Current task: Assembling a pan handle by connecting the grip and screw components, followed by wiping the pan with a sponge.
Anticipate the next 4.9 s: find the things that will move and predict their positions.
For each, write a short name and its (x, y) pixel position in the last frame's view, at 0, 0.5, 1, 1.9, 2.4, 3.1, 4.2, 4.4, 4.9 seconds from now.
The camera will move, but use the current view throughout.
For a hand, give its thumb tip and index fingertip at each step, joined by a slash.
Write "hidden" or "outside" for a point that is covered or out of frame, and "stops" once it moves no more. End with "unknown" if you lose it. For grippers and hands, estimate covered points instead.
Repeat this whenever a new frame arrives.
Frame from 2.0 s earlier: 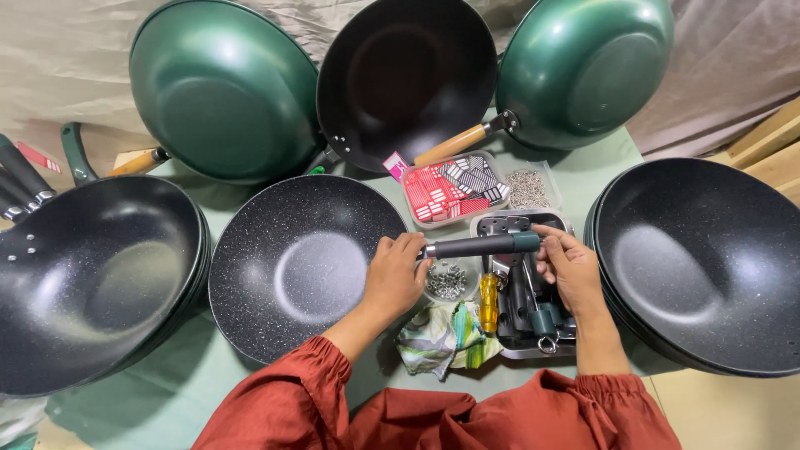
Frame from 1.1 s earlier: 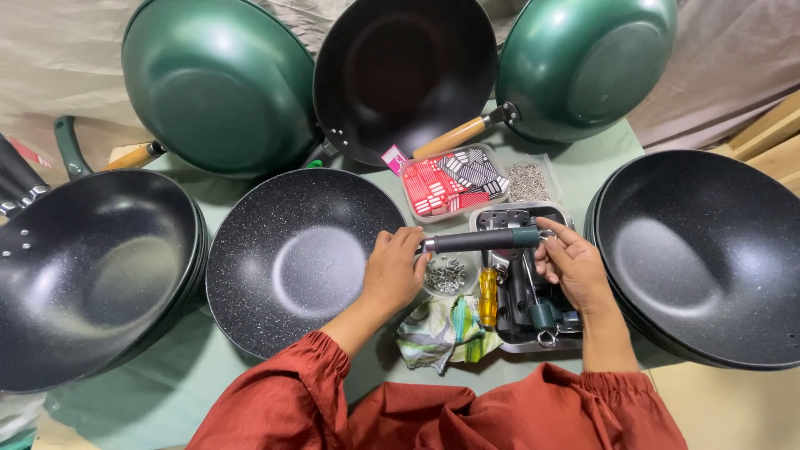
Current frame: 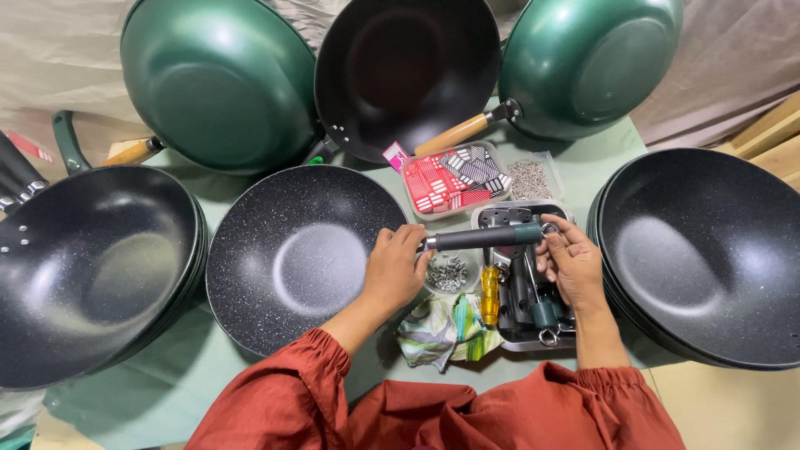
right hand: (551, 234)/(548, 216) (549, 238)/(547, 214) (549, 223)/(539, 230) (545, 223)/(541, 216) (549, 230)/(540, 227) (552, 233)/(544, 221) stops

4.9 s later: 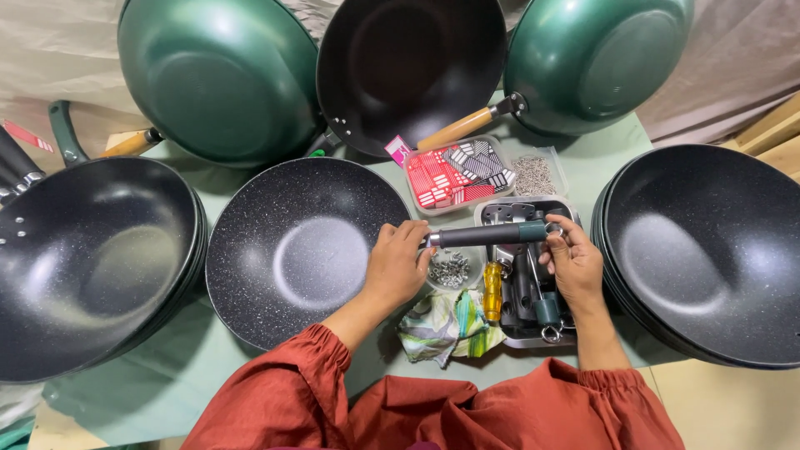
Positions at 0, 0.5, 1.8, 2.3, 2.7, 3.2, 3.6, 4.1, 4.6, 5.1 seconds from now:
red and white striped tag: hidden hidden hidden hidden hidden hidden hidden hidden (418, 154) (367, 184)
short silver ball chain: hidden hidden hidden hidden hidden (516, 135) (453, 144) (434, 156) (412, 170) (386, 187)
left hand: (431, 250)/(427, 232) (431, 251)/(427, 233) (521, 165)/(509, 165) (509, 174)/(507, 172) (511, 169)/(514, 167) (515, 141)/(516, 130) (447, 149)/(450, 146) (411, 159)/(413, 154) (411, 156)/(409, 148) (381, 166)/(381, 168)
right hand: (553, 235)/(550, 219) (553, 232)/(550, 217) (523, 167)/(521, 171) (524, 159)/(522, 167) (529, 160)/(536, 170) (518, 126)/(525, 134) (468, 134)/(473, 133) (429, 179)/(431, 182) (429, 166)/(431, 171) (391, 200)/(393, 196)

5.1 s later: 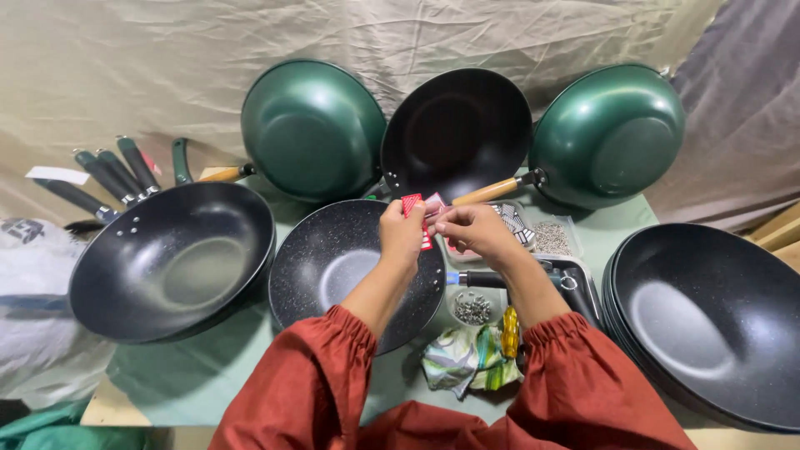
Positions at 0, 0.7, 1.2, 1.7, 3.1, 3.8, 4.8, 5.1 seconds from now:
red and white striped tag: (416, 215) (408, 272) (381, 280) (388, 290) (402, 294) (397, 293) (380, 280) (387, 285)
short silver ball chain: (431, 219) (429, 265) (408, 274) (423, 282) (434, 283) (430, 283) (416, 279) (423, 284)
left hand: (430, 203)/(428, 205) (429, 265)/(427, 258) (401, 272)/(400, 265) (409, 282)/(409, 275) (422, 302)/(426, 283) (414, 300)/(419, 280) (399, 275)/(397, 264) (401, 280)/(404, 273)
right hand: (434, 228)/(436, 227) (438, 266)/(426, 250) (430, 278)/(416, 268) (440, 278)/(437, 267) (456, 263)/(454, 258) (460, 260)/(455, 254) (446, 289)/(440, 284) (449, 276)/(445, 273)

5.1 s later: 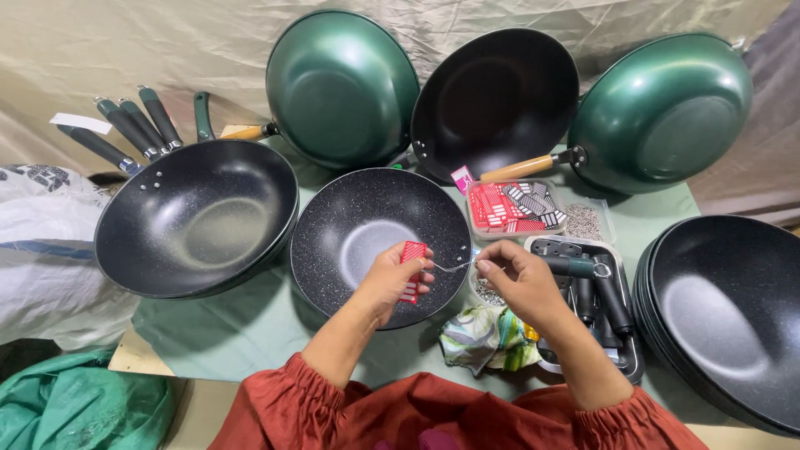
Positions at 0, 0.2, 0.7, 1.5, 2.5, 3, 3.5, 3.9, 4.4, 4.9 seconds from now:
red and white striped tag: (412, 266) (429, 277) (443, 296) (443, 279) (444, 280) (449, 302) stops
short silver ball chain: (451, 267) (473, 263) (474, 264) (475, 262) (477, 262) (472, 262) (468, 263) stops
left hand: (428, 262)/(431, 254) (440, 277)/(445, 271) (454, 294)/(457, 288) (440, 267)/(445, 265) (433, 264)/(436, 258) (445, 284)/(449, 278) stops
right hand: (480, 262)/(476, 259) (486, 256)/(481, 252) (492, 252)/(487, 253) (493, 252)/(488, 252) (495, 252)/(490, 251) (488, 253)/(482, 253) (482, 255)/(478, 256) (481, 255)/(477, 255) stops

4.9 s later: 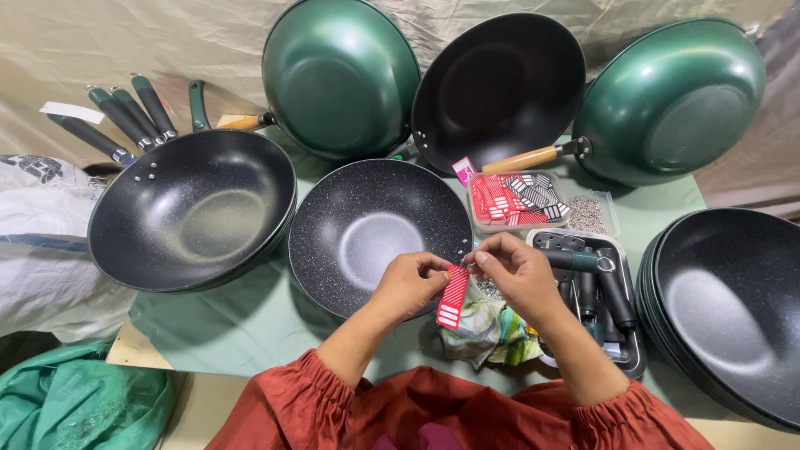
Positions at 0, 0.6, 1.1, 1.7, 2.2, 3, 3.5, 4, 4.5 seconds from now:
red and white striped tag: (452, 296) (453, 293) (455, 290) (443, 292) (438, 286) (444, 274) (459, 290) (454, 253) (457, 265)
short silver ball chain: (465, 260) (465, 262) (459, 263) (454, 270) (445, 273) (455, 258) (467, 269) (460, 247) (461, 252)
left hand: (447, 280)/(452, 271) (446, 277)/(450, 268) (450, 276)/(454, 265) (454, 269)/(451, 259) (434, 257)/(450, 253) (440, 253)/(445, 248) (468, 274)/(467, 265) (434, 246)/(436, 241) (443, 261)/(448, 258)
right hand: (479, 253)/(476, 253) (476, 266)/(472, 258) (470, 274)/(466, 265) (456, 285)/(453, 282) (457, 279)/(454, 274) (469, 266)/(465, 260) (469, 266)/(461, 261) (488, 252)/(483, 243) (479, 247)/(478, 240)

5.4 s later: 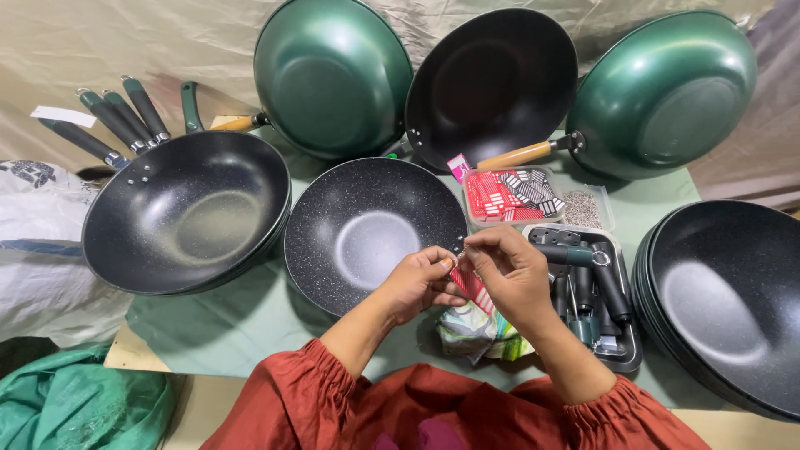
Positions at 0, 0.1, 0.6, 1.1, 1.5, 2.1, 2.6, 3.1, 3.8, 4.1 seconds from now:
red and white striped tag: (474, 289) (470, 284) (454, 273) (453, 266) (453, 268) (451, 276) (453, 280) (449, 281) (454, 273) (507, 244)
short silver ball chain: (459, 256) (460, 256) (462, 256) (456, 251) (454, 252) (452, 256) (452, 257) (450, 256) (456, 257) (532, 238)
left hand: (451, 263)/(457, 265) (452, 265)/(457, 266) (446, 251)/(449, 249) (450, 251)/(450, 246) (449, 255)/(448, 249) stops
right hand: (469, 246)/(466, 241) (474, 244)/(471, 238) (479, 241)/(476, 231) (469, 246)/(463, 240) (458, 257)/(459, 246) (456, 255)/(455, 247) (457, 255)/(456, 247) (455, 256)/(452, 248) (462, 251)/(460, 250) (538, 229)/(532, 225)

